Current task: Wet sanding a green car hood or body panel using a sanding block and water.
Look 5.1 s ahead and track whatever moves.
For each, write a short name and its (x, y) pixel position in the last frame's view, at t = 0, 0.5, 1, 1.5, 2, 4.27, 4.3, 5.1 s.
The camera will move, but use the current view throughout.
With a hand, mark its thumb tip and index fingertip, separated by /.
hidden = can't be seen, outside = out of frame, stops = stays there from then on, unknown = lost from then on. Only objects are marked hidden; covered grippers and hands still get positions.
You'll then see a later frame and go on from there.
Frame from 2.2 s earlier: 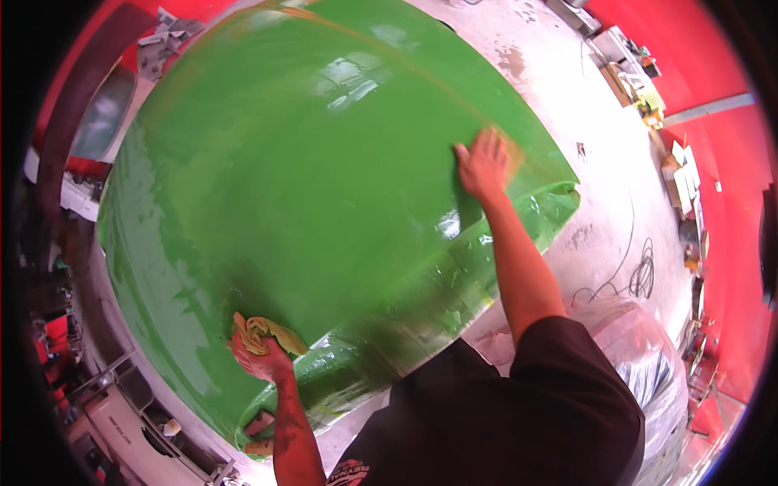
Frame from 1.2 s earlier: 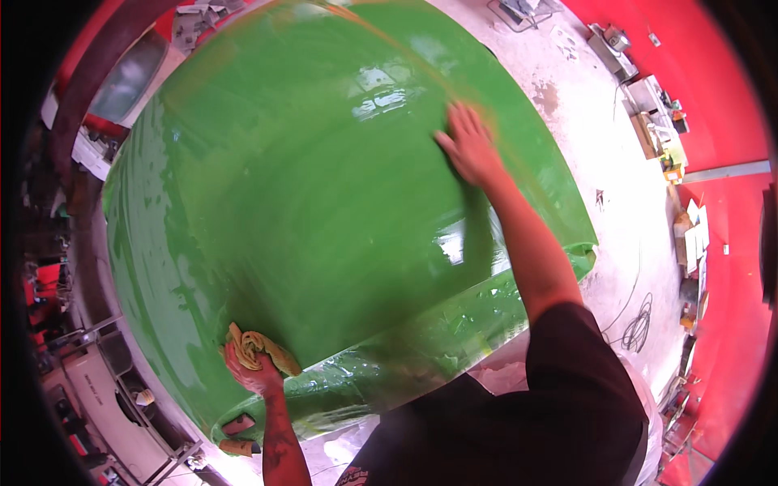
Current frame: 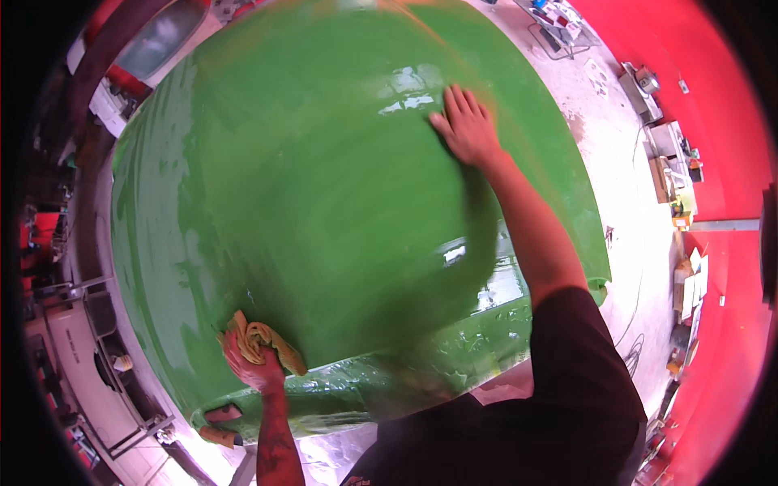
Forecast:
orange-backed sandpaper sheet: (470, 107) (487, 248) (438, 258) (259, 214) (208, 384) (403, 301) (366, 314) (256, 373)
yellow cloth rag: (260, 341) (260, 343) (258, 336) (261, 332) (261, 336) (532, 227) (533, 227) (528, 221)
left hand: (260, 347)/(231, 332) (263, 347)/(234, 332) (267, 343)/(236, 329) (271, 339)/(222, 331) (191, 394)/(191, 378) (423, 333)/(432, 296) (385, 347)/(390, 312) (295, 366)/(265, 349)
right hand: (434, 122)/(453, 94) (460, 293)/(465, 248) (420, 311)/(416, 265) (254, 247)/(256, 216) (260, 374)/(232, 339) (531, 241)/(546, 225) (532, 241)/(547, 225) (530, 234)/(546, 219)

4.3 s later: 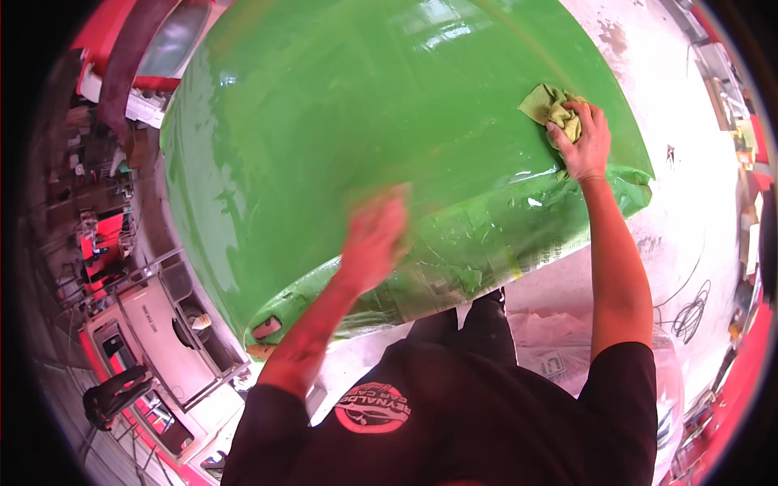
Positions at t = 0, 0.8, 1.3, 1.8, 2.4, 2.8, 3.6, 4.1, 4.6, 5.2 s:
orange-backed sandpaper sheet: (381, 210) (290, 280) (301, 275) (399, 197) (420, 161) (320, 132) (335, 88) (342, 95) (349, 104) (338, 142)
yellow cloth rag: (553, 112) (550, 107) (559, 108) (553, 103) (550, 100) (542, 109) (534, 106) (529, 107) (532, 110) (539, 111)
left hand: (404, 245)/(402, 206) (327, 272)/(299, 257) (329, 277)/(304, 262) (428, 232)/(415, 197) (453, 206)/(437, 164) (361, 140)/(332, 113) (383, 111)/(362, 82) unknown
right hand: (548, 123)/(565, 105) (547, 117)/(565, 101) (551, 116)/(568, 99) (549, 113)/(566, 88) (531, 110)/(559, 81) (522, 121)/(544, 89) (521, 119)/(540, 94) (516, 121)/(534, 95) (522, 122)/(541, 96) (524, 121)/(544, 97)

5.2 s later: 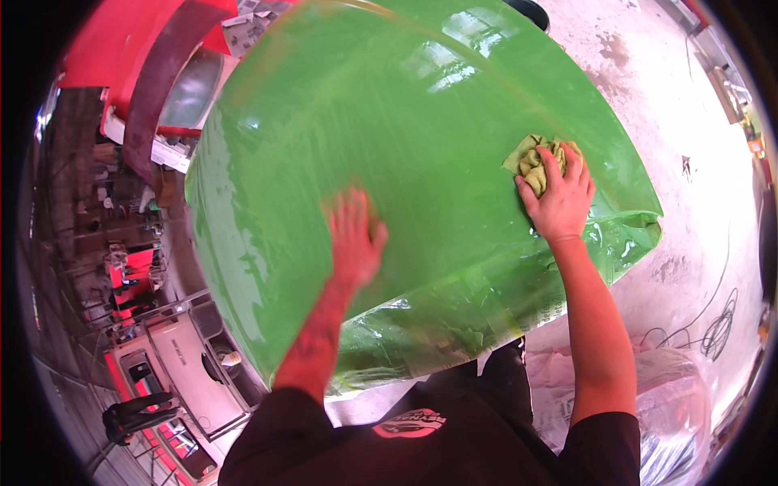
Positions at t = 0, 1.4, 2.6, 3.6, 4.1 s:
orange-backed sandpaper sheet: (346, 209) (289, 160) (257, 185) (341, 293) (356, 263)
left hand: (378, 225)/(354, 193) (323, 168)/(302, 149) (286, 187)/(266, 175) (373, 298)/(343, 272) (390, 269)/(362, 241)

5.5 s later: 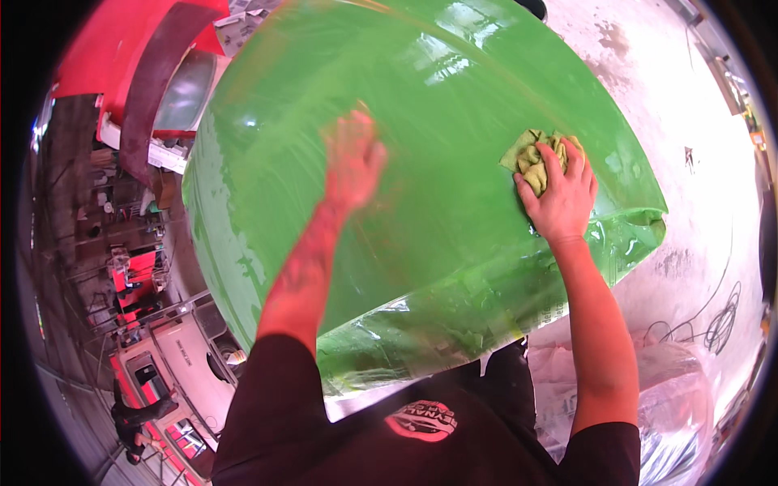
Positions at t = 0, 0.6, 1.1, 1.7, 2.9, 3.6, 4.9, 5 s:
orange-backed sandpaper sheet: (349, 131) (333, 117) (375, 194) hidden (437, 242) (491, 233) (448, 266) (536, 236)
yellow cloth rag: (536, 160) (534, 159) (547, 161) (447, 179) (592, 136) stops
left hand: (383, 153)/(368, 121) (371, 135)/(353, 107) (404, 221)/(394, 184) unknown
right hand: (526, 176)/(543, 148) (527, 177)/(545, 148) (533, 178)/(550, 150) (435, 190)/(439, 175) (582, 121)/(584, 128) stops

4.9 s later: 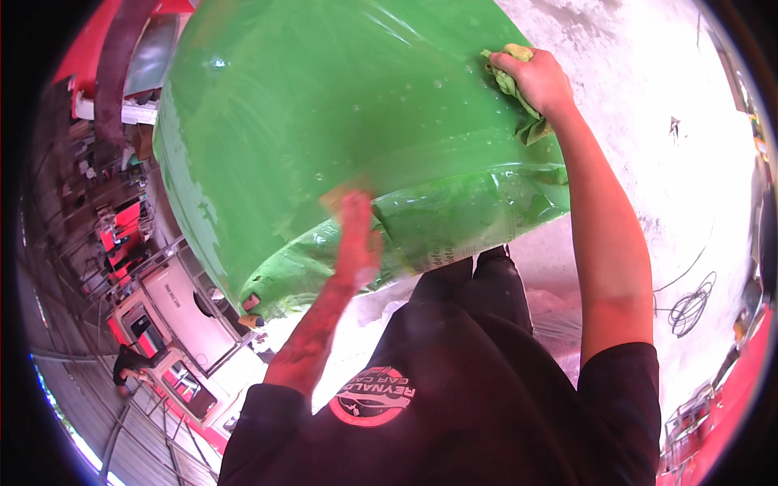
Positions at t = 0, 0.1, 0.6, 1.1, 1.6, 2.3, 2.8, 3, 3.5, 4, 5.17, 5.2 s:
orange-backed sandpaper sheet: (348, 203) (433, 176) (325, 197) (363, 54) (389, 66) (420, 102) (364, 50) (442, 112) (449, 124) (387, 98) (355, 154) (360, 171)
yellow cloth rag: (512, 79) (514, 76) (515, 77) (512, 93) (511, 91) (487, 64) (486, 66) (494, 69) (493, 71) (500, 67) stops
left hand: (378, 235)/(369, 196) (453, 222)/(454, 172) (355, 227)/(349, 187) (410, 78)/(393, 42) (424, 92)/(414, 54) (467, 144)/(459, 101) (418, 73)/(391, 36) (457, 148)/(458, 105) (479, 154)/(468, 112) (429, 129)/(409, 88) (380, 152)/(354, 121) (390, 179)/(368, 145)
right hand: (494, 60)/(508, 65) (494, 59)/(508, 63) (495, 62)/(508, 66) (496, 84)/(510, 83) (494, 90)/(509, 82) (477, 72)/(489, 54) (478, 77)/(490, 56) (483, 79)/(495, 58) (485, 80)/(496, 58) (487, 76)/(499, 56) stops

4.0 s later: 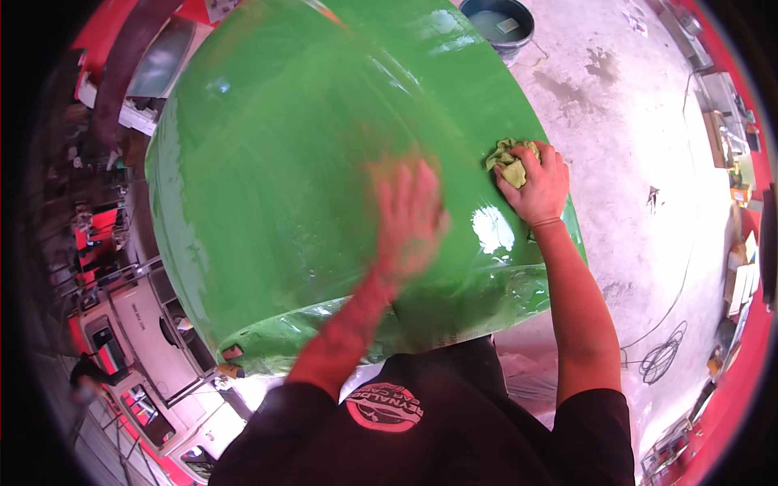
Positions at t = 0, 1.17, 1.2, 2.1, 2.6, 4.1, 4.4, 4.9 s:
orange-backed sandpaper sheet: (401, 182) (362, 234) (365, 252) (310, 230) (282, 219) (340, 213) (329, 179) (362, 207)
left hand: (438, 218)/(425, 176) (386, 235)/(364, 200) (394, 262)/(375, 226) unknown

